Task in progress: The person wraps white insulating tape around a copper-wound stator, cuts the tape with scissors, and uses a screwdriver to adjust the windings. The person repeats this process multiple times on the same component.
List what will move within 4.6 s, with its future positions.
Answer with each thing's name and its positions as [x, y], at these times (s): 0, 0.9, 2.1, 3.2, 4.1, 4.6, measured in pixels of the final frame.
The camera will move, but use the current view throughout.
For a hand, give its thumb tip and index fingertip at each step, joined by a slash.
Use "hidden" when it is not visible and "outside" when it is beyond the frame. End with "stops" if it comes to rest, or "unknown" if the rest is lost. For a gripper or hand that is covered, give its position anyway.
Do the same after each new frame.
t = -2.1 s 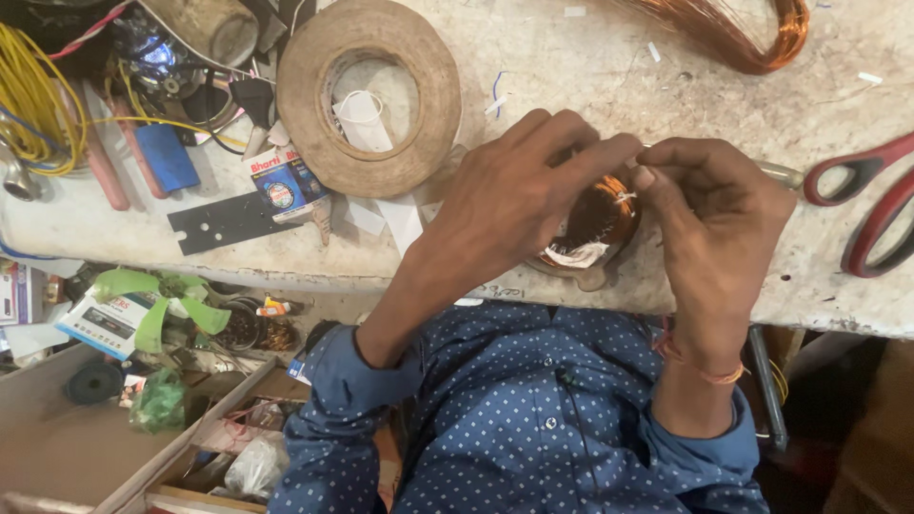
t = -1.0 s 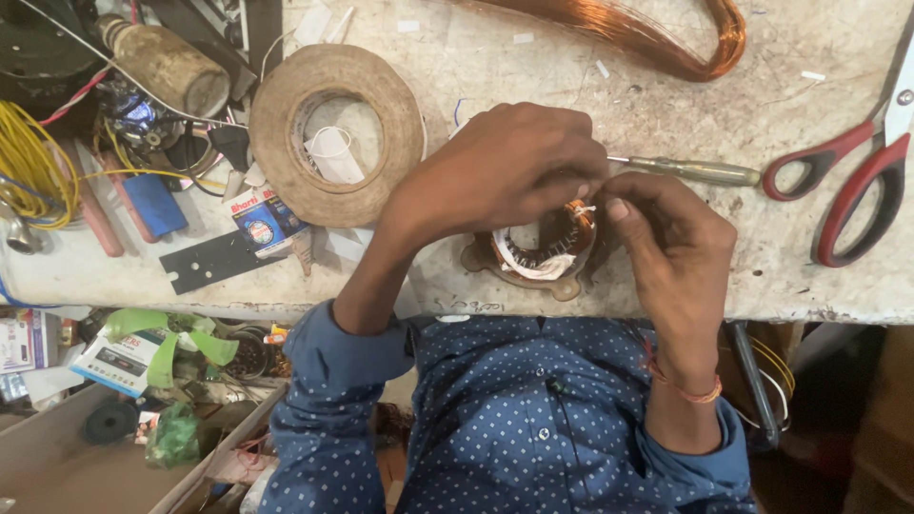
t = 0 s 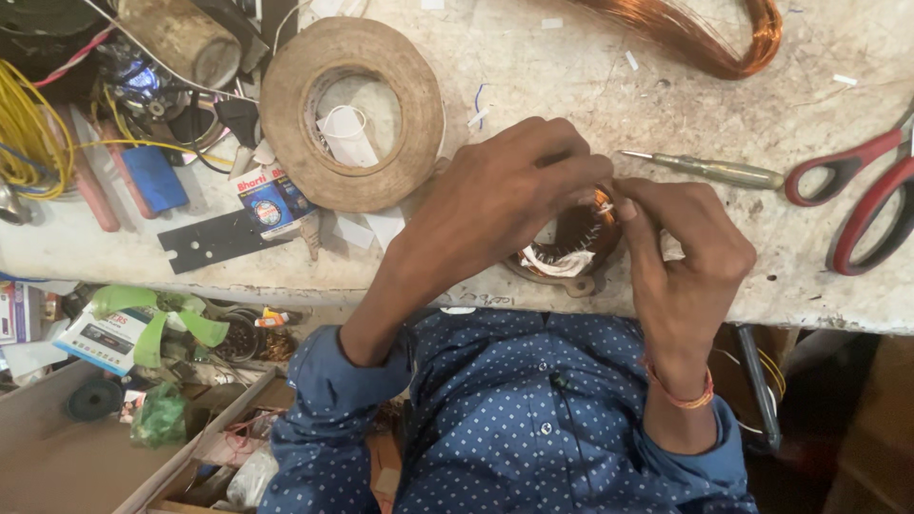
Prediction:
copper-wound motor stator: [563, 231] [562, 226] [578, 207] [517, 229] [522, 223] [524, 219]
roll of white tape with brown sides: [351, 116] [351, 116] [351, 116] [351, 116] [377, 100] [437, 156]
left hand: [575, 198]/[601, 170] [592, 176]/[592, 162] [551, 186]/[556, 142] [446, 184]/[425, 141] [327, 247]/[243, 158] [345, 324]/[279, 179]
right hand: [622, 196]/[626, 184] [606, 202]/[615, 185] [591, 167]/[594, 123] [575, 190]/[582, 136] [363, 208]/[364, 169] [394, 188]/[427, 205]

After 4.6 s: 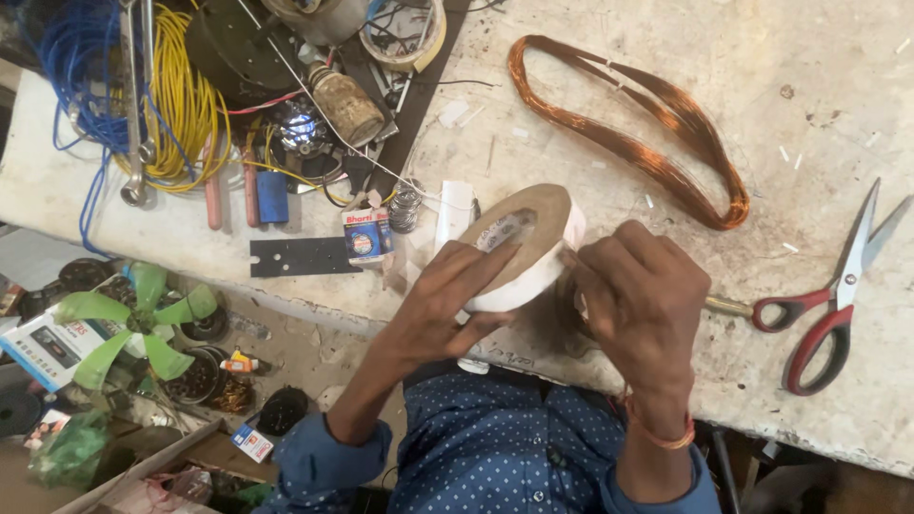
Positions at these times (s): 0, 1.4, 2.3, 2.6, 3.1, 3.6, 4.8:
roll of white tape with brown sides: [514, 248] [558, 174] [570, 183] [572, 185] [573, 187] [575, 182] [567, 226]
red-handled scissors: [843, 291] [843, 291] [843, 291] [859, 282] [857, 317] [589, 348] [570, 286]
left hand: [518, 326]/[512, 239] [559, 179]/[557, 161] [564, 179]/[560, 163] [568, 178]/[564, 163] [565, 185]/[560, 170] [555, 173]/[555, 158] [513, 161]/[526, 155]
right hand: [573, 257]/[589, 269] [762, 382]/[821, 324] [800, 326]/[854, 336] [789, 318]/[833, 325] [859, 339]/[911, 310] [617, 386]/[538, 380] [640, 353]/[547, 356]

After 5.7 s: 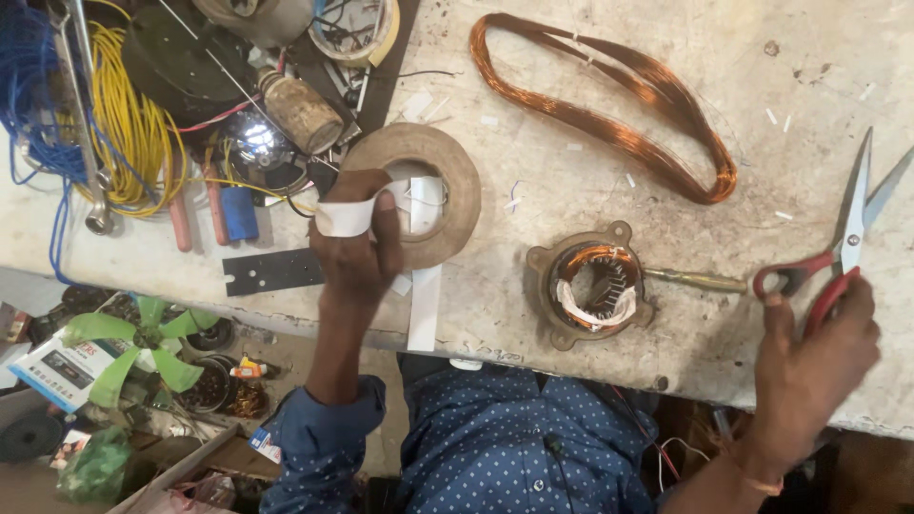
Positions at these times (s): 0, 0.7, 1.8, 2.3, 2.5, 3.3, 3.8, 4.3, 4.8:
copper-wound motor stator: [591, 286] [591, 286] [591, 286] [611, 302] [609, 301] [612, 294] [601, 294] stops
cut strip of white tape: [350, 217] [631, 337] [614, 285] [613, 272] [605, 272] [602, 271] [590, 269] stops
left hand: [384, 191]/[386, 186] [621, 336]/[576, 365] [591, 293]/[590, 269] [597, 280]/[587, 261] [584, 285]/[584, 253] [594, 282]/[589, 246] [582, 286]/[570, 221] [578, 280]/[570, 248] [572, 272]/[554, 265]
right hand: [776, 298]/[846, 275] [648, 298]/[654, 287] [627, 280]/[643, 268] [630, 272]/[645, 263] [618, 272]/[633, 264] [620, 265]/[638, 261] [612, 265]/[629, 257] stops

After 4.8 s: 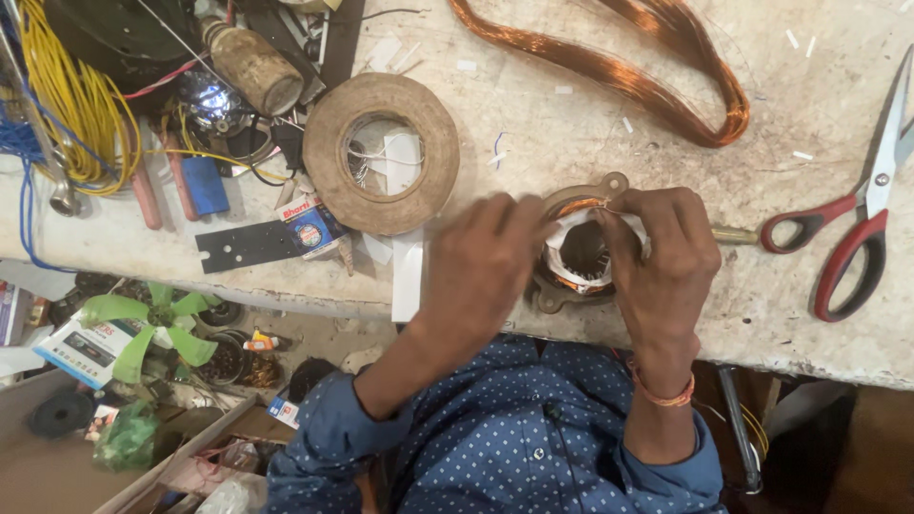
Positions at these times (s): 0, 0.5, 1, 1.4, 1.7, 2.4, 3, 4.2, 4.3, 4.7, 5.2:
cut strip of white tape: [574, 221] [594, 212] [595, 212] [608, 215] [612, 216] [609, 212] [606, 208] [598, 214] [599, 213] [593, 217] [599, 211]
left hand: [555, 228]/[535, 220] [553, 246]/[557, 225] [577, 223]/[589, 186] [572, 212]/[586, 186] [582, 218]/[604, 184] [589, 218]/[601, 189] [595, 201]/[599, 191] [572, 236]/[561, 217] [566, 232]/[562, 212] [566, 230]/[562, 208] [571, 221]/[580, 188]
right hand: [604, 215]/[623, 204] [607, 212]/[625, 196] [616, 224]/[627, 214] [616, 228]/[634, 226] [619, 226]/[637, 213] [622, 218]/[627, 197] [621, 205]/[618, 195] [608, 226]/[621, 192] [611, 223]/[621, 187] [610, 228]/[623, 195] [603, 213]/[620, 195]

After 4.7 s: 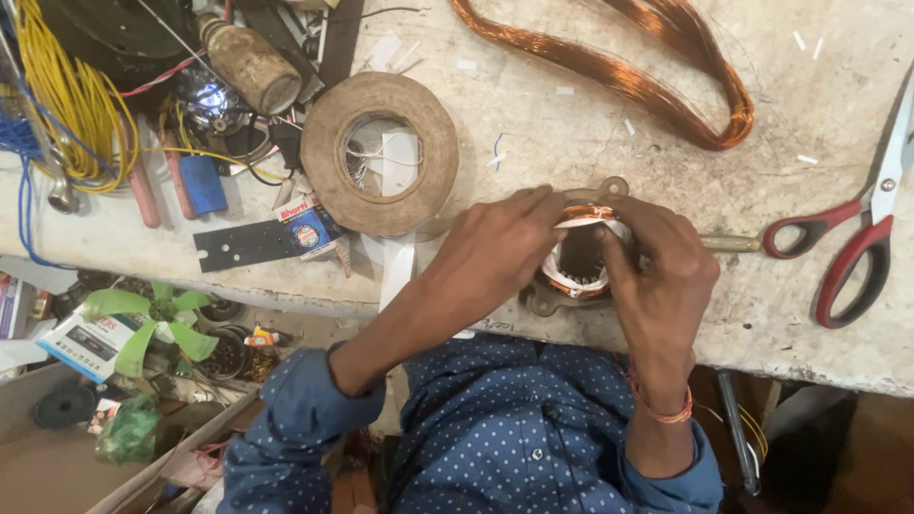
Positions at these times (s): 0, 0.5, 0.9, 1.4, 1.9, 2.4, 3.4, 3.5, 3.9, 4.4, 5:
left hand: [557, 235]/[554, 212] [562, 226]/[571, 193] [567, 204]/[568, 192] [538, 244]/[535, 237] [547, 238]/[541, 231] [555, 234]/[564, 184] [581, 241]/[571, 247] [573, 239]/[565, 240] [576, 240]/[570, 242] [571, 215]/[567, 192] [573, 219]/[566, 208]
right hand: [603, 234]/[616, 200] [596, 219]/[614, 200] [600, 202]/[609, 203] [595, 206]/[606, 209] [594, 209]/[603, 214] [611, 235]/[603, 198] [616, 235]/[604, 185] [620, 241]/[603, 188] [618, 238]/[605, 191] [611, 212]/[605, 196] [611, 220]/[601, 185]

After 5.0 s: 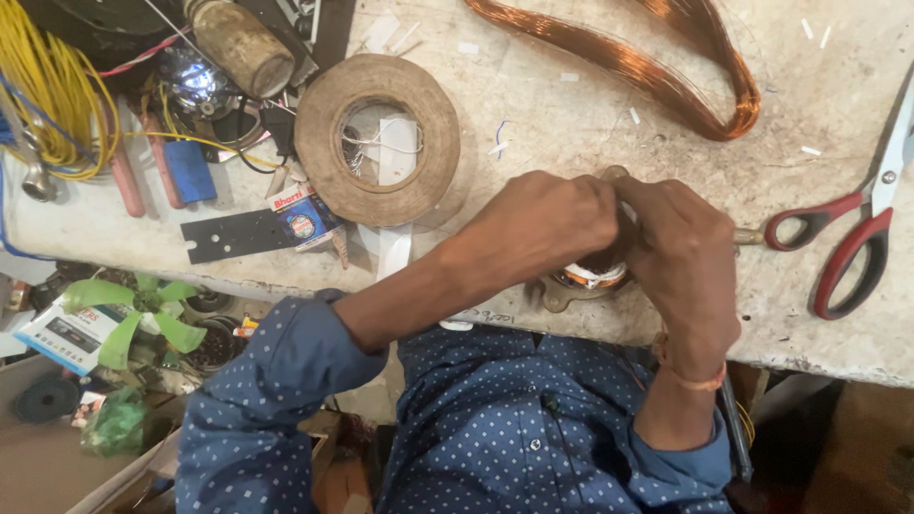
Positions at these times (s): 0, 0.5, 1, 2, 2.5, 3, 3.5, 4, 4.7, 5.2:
copper-wound motor stator: [591, 243] [582, 228] [593, 232] [602, 196] stops
roll of white tape with brown sides: [377, 140] [377, 140] [377, 140] [378, 134] [394, 150] [489, 182] [524, 169] [523, 153] [527, 153] [532, 139]
cut strip of white tape: hidden [598, 205] [603, 205] [614, 166] stops
left hand: [584, 210]/[577, 200] [578, 226]/[550, 231] [557, 268]/[548, 228] [439, 216]/[409, 156] [394, 252]/[398, 177] [428, 221]/[461, 144] [526, 272]/[517, 186] [536, 256]/[524, 140] [569, 185]/[555, 178] [551, 185]/[542, 178]
right hand: [624, 213]/[617, 177] [629, 226]/[643, 211] [628, 227]/[643, 210] [661, 238]/[690, 210] [527, 272]/[548, 218] [484, 281]/[512, 230] [570, 211]/[583, 215] [562, 294]/[576, 296] [649, 234]/[706, 188] [766, 246]/[842, 237]

